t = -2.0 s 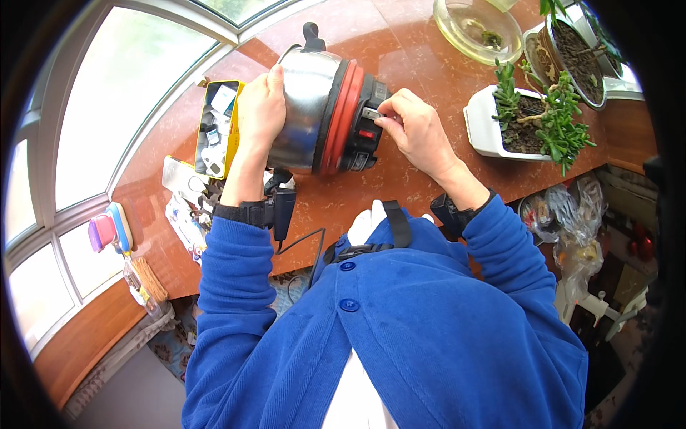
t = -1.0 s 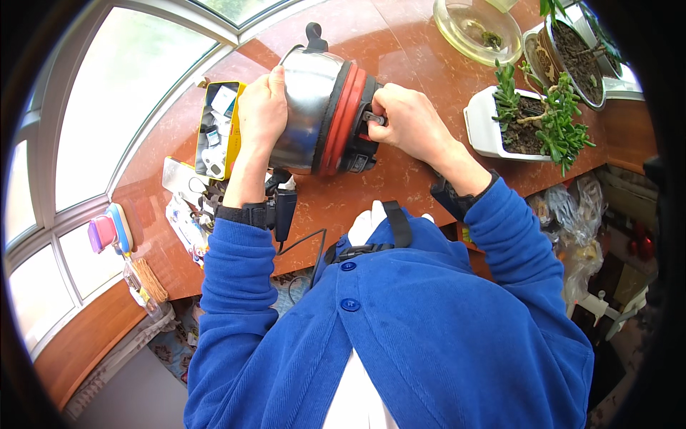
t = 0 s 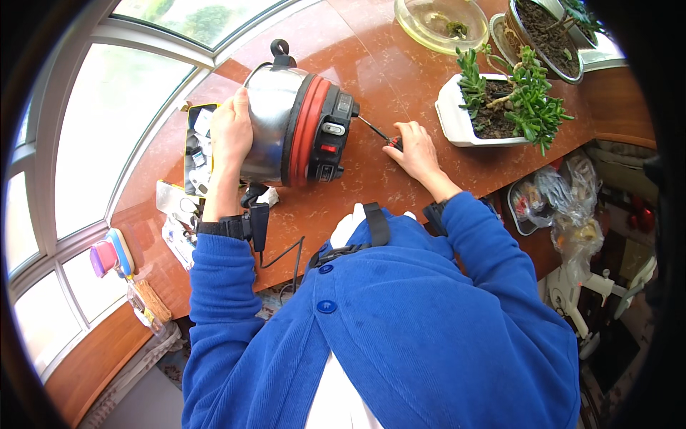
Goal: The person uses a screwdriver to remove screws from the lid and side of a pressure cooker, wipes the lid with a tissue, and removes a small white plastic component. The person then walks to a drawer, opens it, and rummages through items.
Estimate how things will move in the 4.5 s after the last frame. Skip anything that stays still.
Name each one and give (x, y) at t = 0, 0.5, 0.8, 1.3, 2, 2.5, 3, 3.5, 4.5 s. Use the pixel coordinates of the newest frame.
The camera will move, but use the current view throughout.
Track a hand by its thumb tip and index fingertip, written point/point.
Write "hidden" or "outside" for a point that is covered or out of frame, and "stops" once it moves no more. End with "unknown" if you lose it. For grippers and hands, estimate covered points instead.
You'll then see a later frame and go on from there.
black and red screwdriver: (393, 142) (398, 174) (375, 179) (361, 199) (364, 194) (367, 199) (366, 204) (371, 204) (378, 207)
small white plastic component with metal prongs: (333, 129) (335, 125) (335, 114) (340, 118) stops
left hand: (242, 89)/(246, 110) (240, 89)/(245, 110) (238, 92)/(248, 104) (243, 104)/(255, 108) (245, 106)/(256, 112) (247, 105)/(259, 113) (246, 114)/(260, 123) (250, 124)/(262, 132) (246, 125)/(258, 134)
right hand: (389, 150)/(397, 129) (387, 155)/(383, 156) (364, 144)/(359, 150) (351, 152)/(359, 155) (352, 147)/(355, 163) (351, 155)/(353, 170) (356, 156)/(365, 162) (360, 155)/(365, 170) (356, 144)/(368, 155)

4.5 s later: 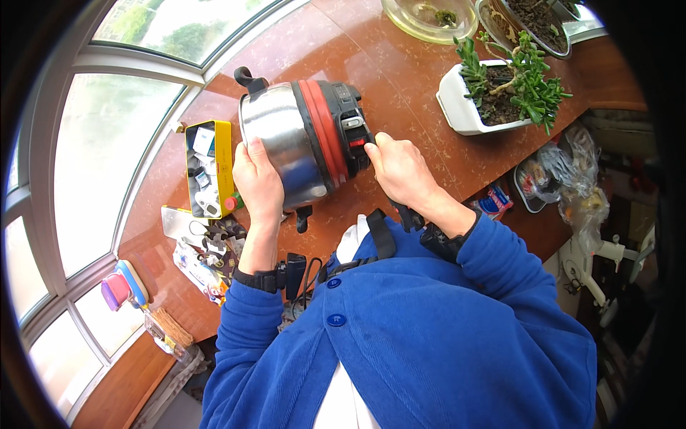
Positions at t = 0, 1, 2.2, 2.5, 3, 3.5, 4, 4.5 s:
steel pressure cooker with red and black base: (300, 139) (293, 142) (286, 145) (292, 132) (294, 133) (290, 130) stops
black and red screwdriver: (398, 206) (363, 147) (381, 174) (372, 160) (350, 161) (349, 155) (362, 147) (358, 147)
small white plastic component with metal prongs: (352, 123) (344, 131) (355, 155) (347, 127) (340, 128) (334, 122) (338, 117) (336, 113)
left hand: (252, 139)/(265, 147) (244, 155)/(260, 165) (243, 191)/(261, 200) (238, 160)/(259, 175) (238, 158)/(257, 173) (234, 152)/(251, 163) (238, 148)/(255, 164) (238, 146)/(255, 160)
right hand: (368, 145)/(381, 155) (362, 156)/(376, 164) (369, 171)/(386, 172) (375, 153)/(389, 167) (355, 159)/(365, 177) (355, 152)/(365, 171) (363, 145)/(374, 161) (361, 148)/(371, 159)

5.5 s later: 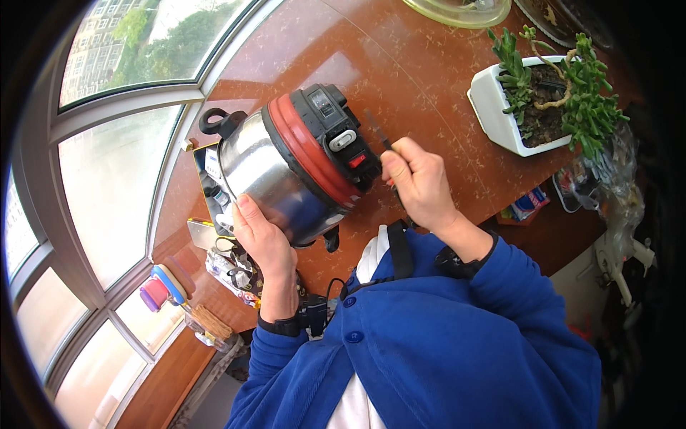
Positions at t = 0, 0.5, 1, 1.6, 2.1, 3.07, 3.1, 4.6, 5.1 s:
steel pressure cooker with red and black base: (293, 163) (287, 144) (283, 124) (285, 115) (277, 120) (282, 142) (282, 141) (281, 115) (282, 117)
black and red screwdriver: (391, 156) (415, 153) (405, 148) stops
small white plastic component with metal prongs: (342, 140) (323, 95) (310, 61) (332, 35) (353, 13) (374, 103) (374, 105) (375, 99) (390, 91)
left hand: (237, 197)/(259, 203) (214, 133)/(235, 130) (210, 86)/(229, 93) (220, 69)/(239, 78) (215, 78)/(234, 87) (217, 128)/(235, 128) (217, 130)/(234, 130) (220, 95)/(240, 101) (219, 105)/(236, 102)
right hand: (384, 154)/(391, 164) (400, 125)/(402, 95) (325, 57)/(311, 50) (319, 56)/(321, 46) (337, 5)/(348, 15) (381, 86)/(374, 91) (381, 89)/(374, 95) (387, 85)/(377, 92) (397, 83)/(395, 82)

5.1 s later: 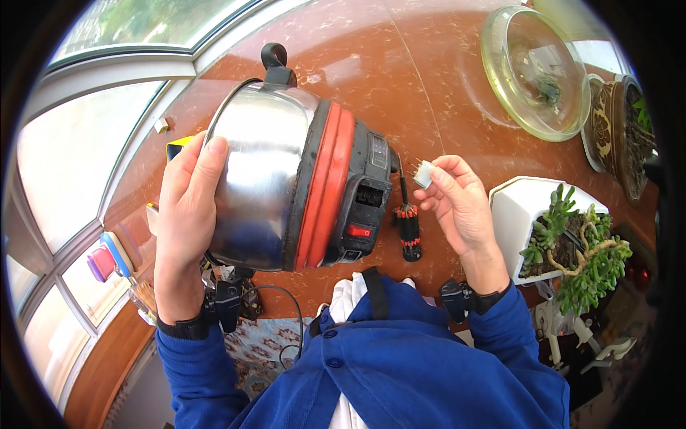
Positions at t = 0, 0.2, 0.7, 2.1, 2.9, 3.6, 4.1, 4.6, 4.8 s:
steel pressure cooker with red and black base: (298, 180) (297, 179) (298, 178) (285, 193) (296, 187) stops
black and red screwdriver: (407, 221) (407, 221) (407, 215) (466, 258) (495, 244) (419, 250) (366, 232) (519, 264) (490, 299)
small white plastic component with metal prongs: (424, 174) (424, 156) stops
left hand: (218, 139)/(239, 130) (215, 139)/(240, 136) (217, 139)/(239, 134) (194, 190)/(215, 171) (218, 150)/(238, 144) (224, 151)/(242, 143) (237, 137)/(252, 136) (232, 145)/(253, 143) (227, 150)/(247, 147)
right hand: (437, 170)/(433, 163) (438, 174)/(448, 151) (413, 240)/(421, 201) (497, 302)/(480, 245) (529, 300)/(533, 223) (492, 269)/(486, 233) (479, 222)/(485, 208) (556, 282)/(548, 240) (515, 323)/(516, 286)

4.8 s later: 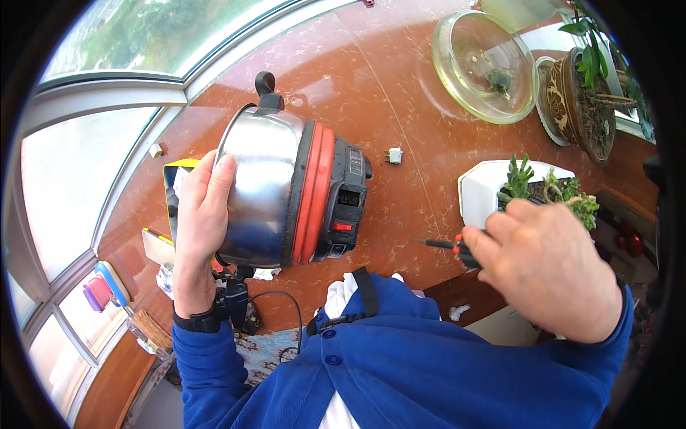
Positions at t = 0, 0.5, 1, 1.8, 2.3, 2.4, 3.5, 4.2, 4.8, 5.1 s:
steel pressure cooker with red and black base: (289, 190) (281, 193) (282, 189) (283, 186) (279, 198) (279, 199) (279, 212) (288, 226) (292, 238) (293, 242)
black and red screwdriver: (460, 248) (422, 268) (409, 227) stops
small white plastic component with metal prongs: (394, 156) (394, 156) (394, 156) (394, 156) (394, 156) (394, 156) (394, 156) (387, 160) (429, 266) (440, 293)
left hand: (227, 158)/(242, 158) (221, 165)/(237, 162) (223, 158)/(239, 157) (218, 158)/(231, 154) (220, 188)/(235, 185) (220, 192)/(235, 190) (218, 224)/(217, 210) (232, 258)/(227, 243) (247, 287)/(231, 261) (247, 296)/(231, 265)
right hand: (495, 275)/(485, 240) (440, 278)/(439, 264) (420, 248)/(419, 219) (351, 228)/(352, 208) (336, 245)/(347, 234) (335, 246)/(348, 234) (424, 277)/(429, 265) (389, 172)/(386, 161) (435, 290)/(425, 263) (437, 322)/(440, 285)

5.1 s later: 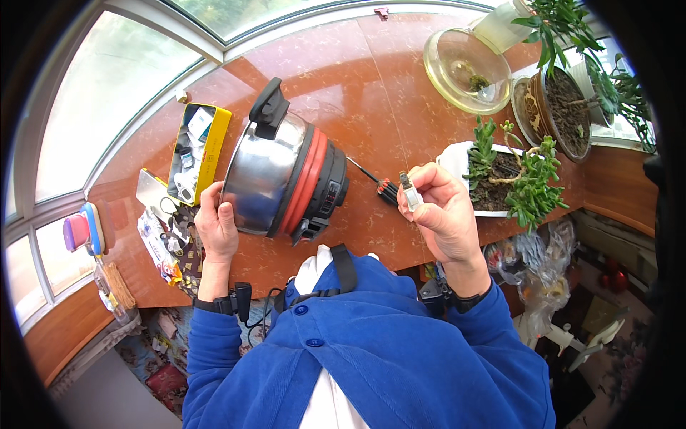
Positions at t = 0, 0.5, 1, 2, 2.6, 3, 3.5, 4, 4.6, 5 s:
small white plastic component with metal prongs: (412, 195) (403, 205) (376, 286) (280, 307) (274, 345) (283, 364) (288, 366) hidden hidden hidden
left hand: (228, 201)/(221, 182) (225, 201)/(216, 182) (316, 279)/(310, 267) (263, 310)/(266, 307) (261, 344)/(255, 342) (264, 361)/(264, 361) (271, 363)/(272, 359) (250, 222)/(248, 218) (334, 266)/(333, 263) (447, 358)/(440, 351)
right hand: (409, 214)/(411, 183) (390, 228)/(406, 192) (371, 296)/(381, 283) (282, 319)/(280, 298) (271, 354)/(276, 334) (283, 372)/(286, 349) (290, 371)/(281, 357) (315, 365)/(322, 349) (384, 420)/(384, 412) outside

